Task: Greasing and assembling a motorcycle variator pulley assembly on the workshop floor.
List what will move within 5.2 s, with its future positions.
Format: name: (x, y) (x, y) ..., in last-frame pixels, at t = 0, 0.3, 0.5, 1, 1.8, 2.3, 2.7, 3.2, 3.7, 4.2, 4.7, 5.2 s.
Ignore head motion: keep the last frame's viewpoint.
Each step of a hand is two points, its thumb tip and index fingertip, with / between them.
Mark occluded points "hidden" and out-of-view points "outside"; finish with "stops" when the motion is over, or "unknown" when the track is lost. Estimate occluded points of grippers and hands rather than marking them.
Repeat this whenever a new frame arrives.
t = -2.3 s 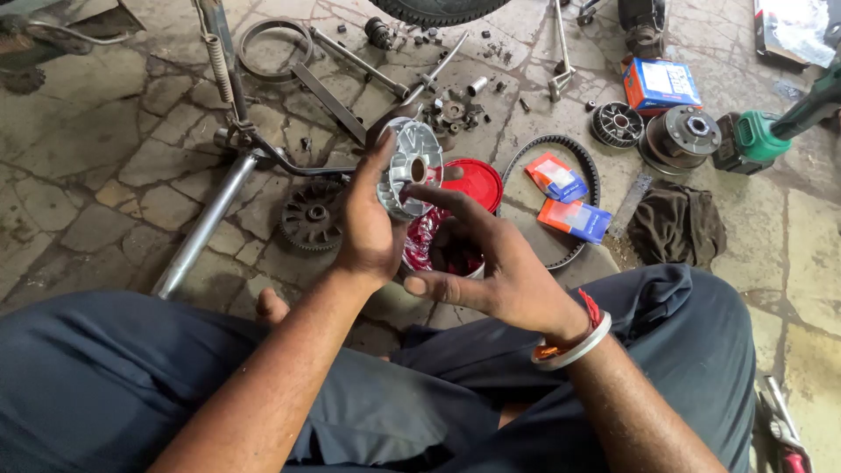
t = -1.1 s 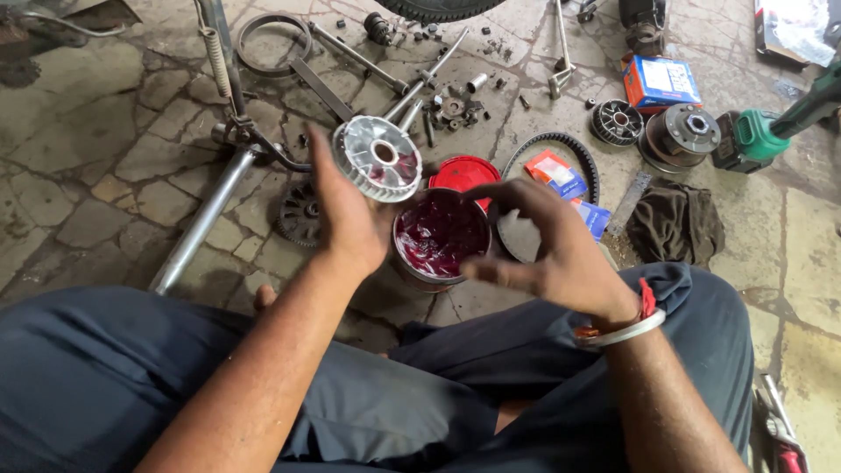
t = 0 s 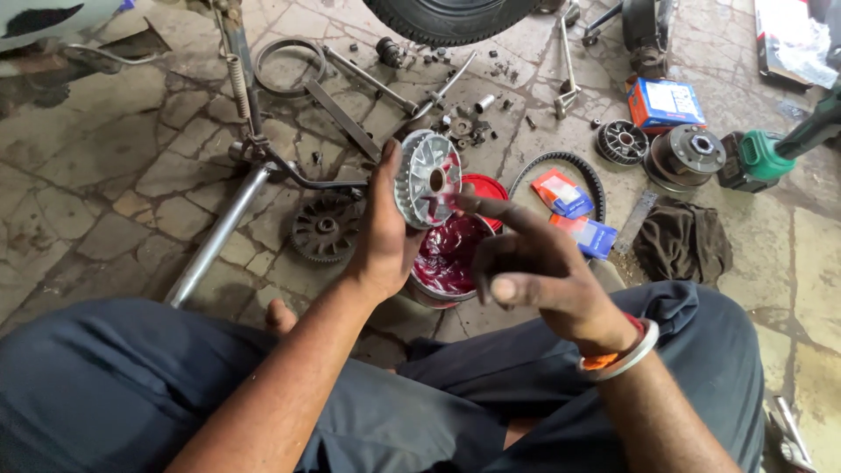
silver variator pulley: (428, 179) (433, 182) (439, 184) (439, 184) (451, 195) (378, 170) (381, 176) (381, 178) (386, 182) (387, 184) (412, 191) (423, 194)
left hand: (389, 148)/(448, 148) (395, 152)/(437, 134) (402, 160)/(449, 152) (406, 159)/(441, 132) (420, 161)/(468, 163) (311, 142)/(389, 130) (325, 133)/(376, 113) (324, 142)/(395, 131) (333, 139)/(403, 143) (344, 141)/(402, 137) (379, 159)/(435, 148) (398, 168)/(440, 147)
right hand: (501, 289)/(464, 199) (455, 300)/(440, 208) (452, 294)/(439, 207) (405, 330)/(432, 217) (457, 286)/(431, 235) (535, 227)/(510, 196) (455, 327)/(448, 256) (474, 320)/(471, 247) (479, 326)/(459, 259) (494, 308)/(479, 243) (483, 299)/(466, 226) (416, 310)/(427, 215)

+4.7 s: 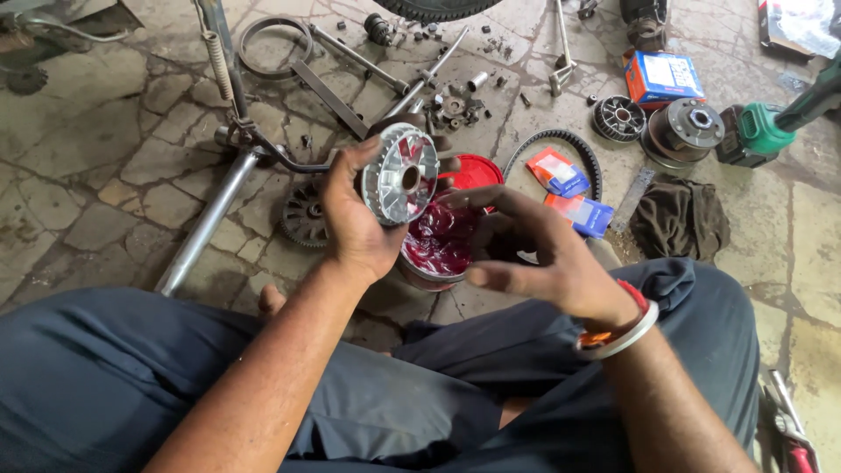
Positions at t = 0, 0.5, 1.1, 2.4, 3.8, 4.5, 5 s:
silver variator pulley: (401, 173) (412, 176) (406, 168) (360, 153) (368, 163) (399, 170) (404, 173)
left hand: (365, 140)/(423, 127) (385, 149)/(429, 127) (375, 142)/(419, 115) (284, 133)/(383, 119) (308, 124)/(369, 120) (354, 126)/(397, 117) (363, 126)/(406, 118)
right hand: (475, 282)/(456, 208) (406, 295)/(416, 197) (372, 301)/(393, 203) (504, 182)/(498, 184) (452, 336)/(436, 246) (413, 297)/(413, 192) (400, 296)/(411, 191)

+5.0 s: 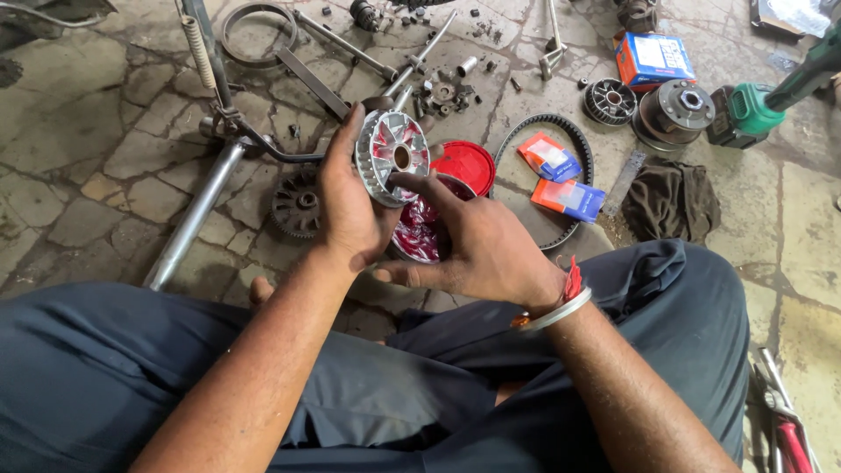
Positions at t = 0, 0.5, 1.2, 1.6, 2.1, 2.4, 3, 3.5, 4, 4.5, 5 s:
silver variator pulley: (393, 158) (398, 163) (398, 160) (375, 150) (377, 151) (398, 158) (407, 163) (411, 175) (422, 175) (415, 169) (428, 178)
left hand: (349, 110)/(394, 102) (358, 112)/(401, 113) (352, 101)/(421, 106) (328, 95)/(392, 100) (329, 97)/(390, 101) (349, 103)/(404, 99) (370, 112)/(424, 118) (380, 121)/(418, 125) (390, 121)/(429, 128) (373, 111)/(426, 110) (400, 127)/(435, 125)
right hand: (391, 282)/(400, 176) (381, 297)/(391, 201) (450, 250)/(444, 179) (418, 295)/(415, 197) (443, 276)/(464, 181) (449, 261)/(424, 187) (397, 284)/(407, 188) (383, 305)/(377, 239) (412, 269)/(404, 236) (438, 268)/(433, 190) (402, 282)/(413, 174)

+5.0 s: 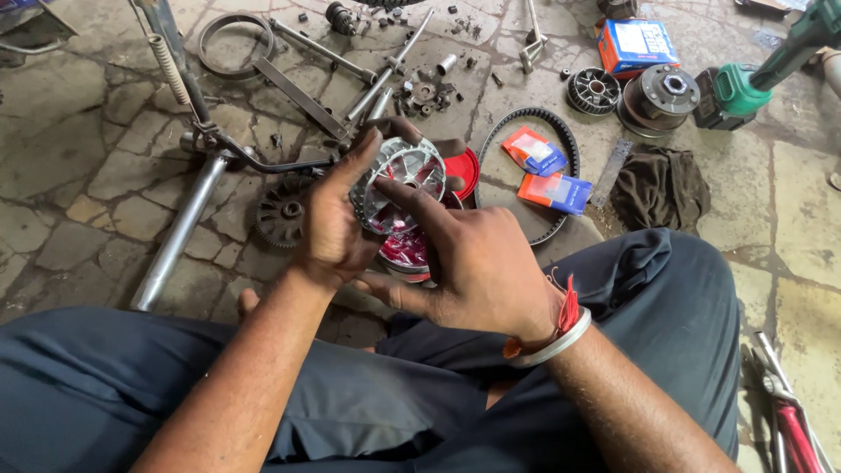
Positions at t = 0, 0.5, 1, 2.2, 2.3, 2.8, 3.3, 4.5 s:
silver variator pulley: (401, 185) (405, 187) (404, 184) (394, 182) (398, 184) (406, 204) (398, 197) (401, 199)
left hand: (368, 136)/(404, 132) (379, 143)/(410, 142) (369, 133)/(404, 133) (360, 127)/(399, 126) (367, 125)/(404, 133) (390, 140)/(421, 161) (357, 140)/(430, 151) (369, 131)/(428, 164)
right hand: (379, 293)/(385, 183) (362, 290)/(394, 190) (380, 270)/(378, 180) (384, 258)/(408, 151) (387, 256)/(407, 151) (397, 265)/(415, 189) (480, 224)/(478, 168) (418, 262)/(421, 173)

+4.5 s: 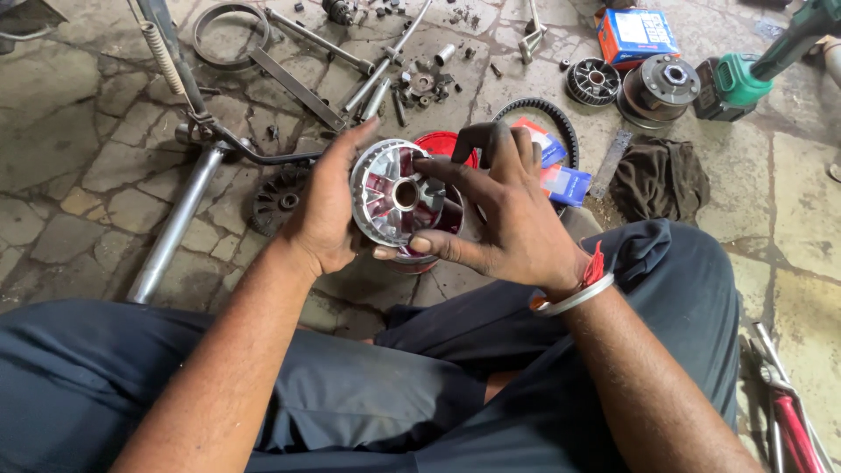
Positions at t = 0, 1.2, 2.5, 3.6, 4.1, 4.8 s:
silver variator pulley: (398, 192) (392, 199) (303, 132) (380, 165) (394, 188) (394, 190)
left hand: (365, 122)/(425, 156) (374, 129)/(424, 170) (244, 84)/(320, 99) (333, 129)/(400, 141) (361, 136)/(418, 165) (362, 141)/(418, 164)
right hand: (415, 255)/(418, 165) (440, 260)/(431, 188) (481, 187)/(508, 116) (461, 391)/(436, 287) (462, 361)/(427, 277) (494, 278)/(459, 258)

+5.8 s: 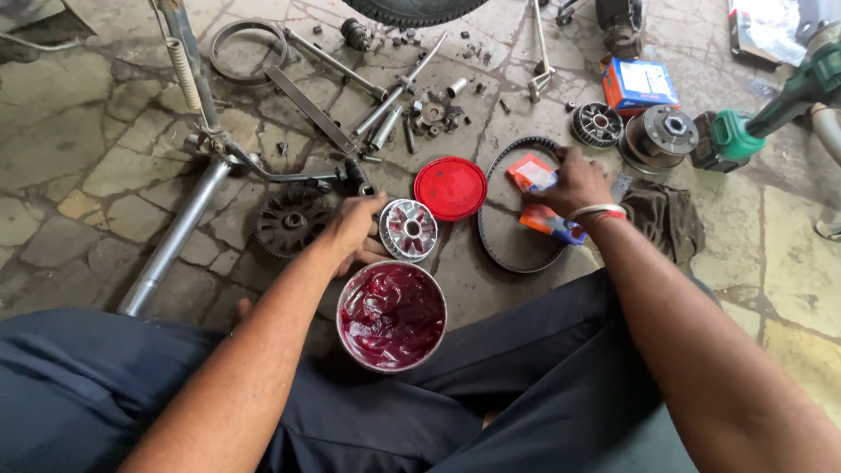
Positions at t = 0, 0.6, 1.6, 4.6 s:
orange and blue parts packet: (536, 176) (455, 163) (415, 177) hidden
left hand: (378, 193)/(388, 206) (424, 157)/(430, 173) (387, 165)/(393, 173) unknown
right hand: (526, 200)/(562, 155) (448, 199)/(499, 135) (646, 224)/(671, 230) (645, 219)/(638, 207)

